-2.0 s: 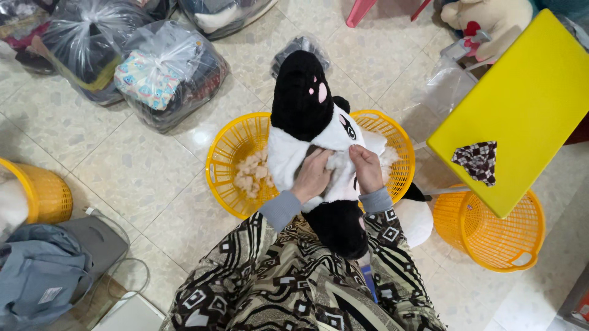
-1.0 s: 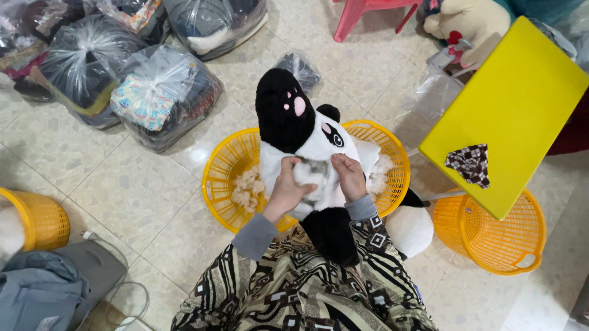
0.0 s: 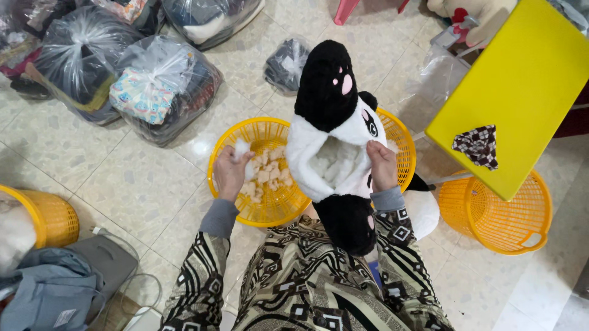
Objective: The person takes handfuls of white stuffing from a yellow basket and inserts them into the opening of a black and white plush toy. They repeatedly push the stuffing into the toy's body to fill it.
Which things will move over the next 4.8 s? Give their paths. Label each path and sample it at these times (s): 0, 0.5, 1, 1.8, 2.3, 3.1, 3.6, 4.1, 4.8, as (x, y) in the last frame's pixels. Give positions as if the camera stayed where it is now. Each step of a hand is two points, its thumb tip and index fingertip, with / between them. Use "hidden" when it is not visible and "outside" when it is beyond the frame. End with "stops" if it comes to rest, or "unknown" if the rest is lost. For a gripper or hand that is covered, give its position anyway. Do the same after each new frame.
black and white plush panda toy: (336, 143) (333, 143) (315, 147) (311, 147) (337, 149) (333, 147) (322, 148) (324, 159) (308, 157)
handful of white stuffing: hidden hidden hidden (326, 169) (255, 158) (268, 179) hidden hidden hidden
left hand: (252, 154)/(237, 158) (319, 166)/(319, 156) (326, 169)/(326, 163) (329, 177)/(327, 161) (256, 159)/(246, 168) (257, 175)/(256, 147) (314, 178)/(315, 168) (325, 177)/(328, 176) (325, 185)/(326, 160)
right hand: (369, 144)/(363, 145) (365, 145)/(359, 150) (353, 151)/(347, 150) (346, 149)/(339, 150) (370, 149)/(363, 151) (370, 150)/(364, 150) (357, 148)/(351, 150) (358, 156)/(352, 155) (342, 147)/(335, 149)

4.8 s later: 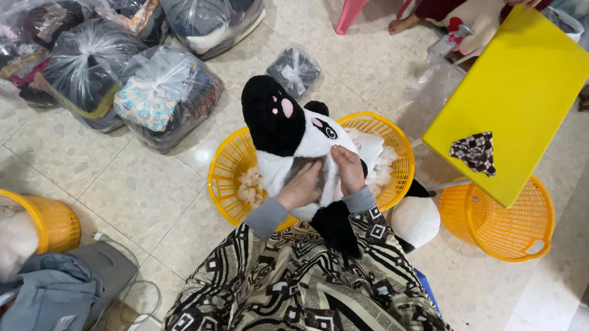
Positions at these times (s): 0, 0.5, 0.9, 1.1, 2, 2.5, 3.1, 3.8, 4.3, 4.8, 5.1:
black and white plush panda toy: (302, 159) (302, 159) (325, 154) (327, 158) (328, 164) (325, 160) (328, 155) (320, 153) (324, 152) stops
handful of white stuffing: hidden (308, 170) (260, 163) hidden hidden hidden hidden hidden hidden hidden hidden
handful of white stuffing: hidden hidden hidden hidden hidden hidden (306, 170) (271, 165) (254, 175) stops
left hand: (318, 186)/(319, 162) (310, 173)/(309, 168) (264, 167)/(257, 158) (288, 173)/(287, 163) (337, 158)/(337, 154) (337, 165)/(335, 158) (303, 156)/(302, 156) (272, 166)/(276, 163) (259, 166)/(259, 155) (256, 173)/(261, 160) (253, 174)/(256, 173)
right hand: (336, 149)/(328, 151) (339, 149)/(332, 152) (364, 150)/(357, 148) (363, 153)/(356, 151) (364, 154)/(354, 153) (366, 151)/(357, 150) (368, 146)/(359, 143) (366, 144)/(356, 143) (369, 143)/(357, 141) (370, 142)/(360, 138) (372, 142)/(362, 137)

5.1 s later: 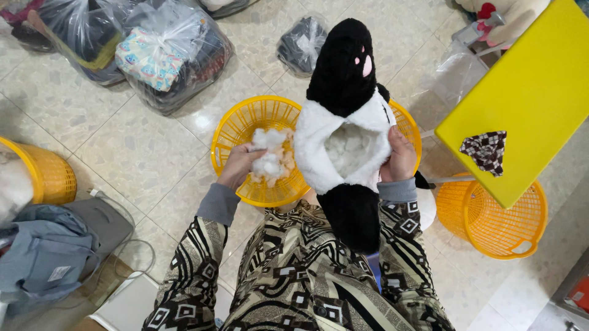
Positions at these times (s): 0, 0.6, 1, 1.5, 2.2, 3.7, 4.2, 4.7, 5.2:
black and white plush panda toy: (346, 131) (348, 130) (337, 129) (323, 134) (331, 135) (217, 161) (195, 176) (198, 172) (181, 183)
handful of white stuffing: (268, 153) (255, 145) hidden hidden hidden hidden hidden hidden hidden
handful of white stuffing: hidden hidden hidden hidden hidden hidden (233, 174) (260, 152) (280, 131)
left hand: (264, 150)/(267, 148) (253, 145)/(246, 149) (311, 158)/(316, 150) (319, 165)/(321, 161) (265, 138)/(271, 134) (238, 194)/(226, 153) (218, 206)/(206, 167) (211, 205)/(195, 164) (196, 214)/(170, 179)
right hand: (395, 130)/(385, 124) (396, 128)/(385, 121) (386, 129)/(376, 125) (370, 130)/(360, 127) (378, 132)/(368, 128) (236, 189)/(217, 172) (243, 169)/(234, 157) (262, 135)/(255, 138) (279, 132)/(275, 130)

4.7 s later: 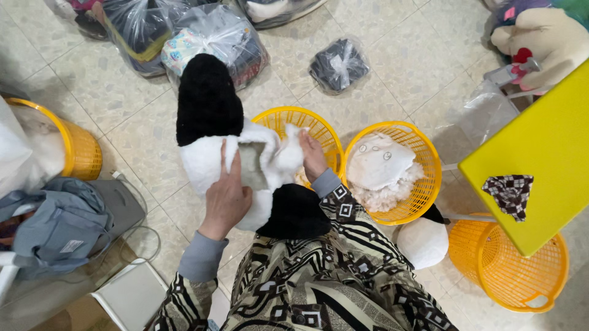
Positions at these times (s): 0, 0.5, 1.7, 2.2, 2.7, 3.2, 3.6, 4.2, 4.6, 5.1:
black and white plush panda toy: (235, 156) (215, 165) (230, 156) (256, 155) (257, 154) (262, 150) (261, 158) (217, 168) (193, 175) (196, 180)
handful of white stuffing: (291, 150) (311, 134) hidden hidden hidden hidden hidden hidden hidden hidden
handful of white stuffing: hidden hidden hidden hidden hidden hidden hidden (314, 146) (325, 144) (297, 139)
left hand: (241, 190)/(233, 148) (223, 196)/(207, 159) (250, 195)/(236, 155) (263, 196)/(259, 157) (268, 197)/(266, 158) (270, 191)/(265, 152) (275, 200)/(271, 160) (228, 197)/(209, 162) (210, 205)/(188, 173) (215, 209)/(195, 176)
right hand: (296, 134)/(288, 136) (310, 135)/(307, 132) (250, 162)/(249, 150) (278, 157)/(279, 156) (282, 160)/(282, 155) (287, 172)/(282, 166) (283, 174)/(286, 165) (309, 154)/(308, 143) (329, 146)/(327, 130) (313, 155)/(302, 124)

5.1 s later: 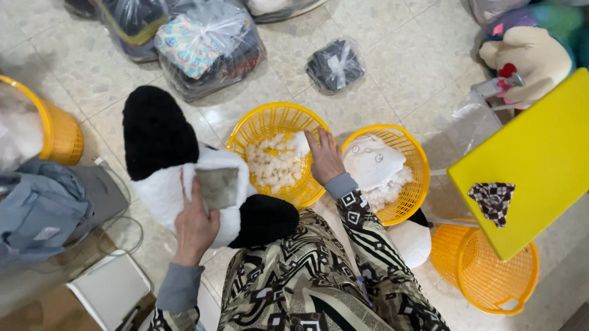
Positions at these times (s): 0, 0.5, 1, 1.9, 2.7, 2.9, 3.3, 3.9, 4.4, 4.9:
black and white plush panda toy: (193, 180) (232, 167) (255, 161) (248, 157) (232, 166) (232, 165) (237, 158) (253, 158) (237, 165) (217, 168)
handful of white stuffing: hidden hidden hidden (288, 172) (315, 161) (302, 157) hidden hidden hidden hidden
handful of white stuffing: hidden hidden hidden hidden hidden hidden hidden hidden (273, 170) (301, 153)
left hand: (212, 211)/(193, 176) (249, 201)/(243, 163) (262, 203)/(266, 166) (262, 197)/(259, 159) (242, 204)/(233, 164) (242, 204)/(231, 164) (255, 207)/(247, 167) (264, 205)/(260, 166) (249, 206)/(236, 166) (228, 205)/(210, 167)
right hand: (315, 162)/(307, 129) (259, 188)/(262, 167) (282, 178)/(284, 174) (289, 182)/(289, 164) (320, 145)/(320, 151) (312, 148)/(319, 132) (256, 180)/(249, 167) (268, 192)/(271, 159) (273, 171)/(266, 158) (295, 155)/(295, 145)

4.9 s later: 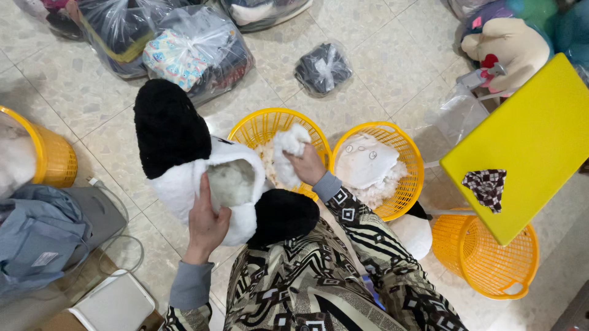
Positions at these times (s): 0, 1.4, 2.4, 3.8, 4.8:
black and white plush panda toy: (208, 173) (225, 163) (240, 161) (204, 173) (226, 165)
handful of white stuffing: hidden hidden (269, 183) (310, 153) hidden
left hand: (222, 208)/(200, 172) (253, 204)/(236, 164) (254, 209)/(242, 166) (218, 216)/(195, 178) (239, 216)/(233, 176)
right hand: (284, 154)/(283, 144) (244, 168)/(245, 163) (272, 198)/(278, 180) (312, 155)/(316, 132) (258, 181)/(253, 166)

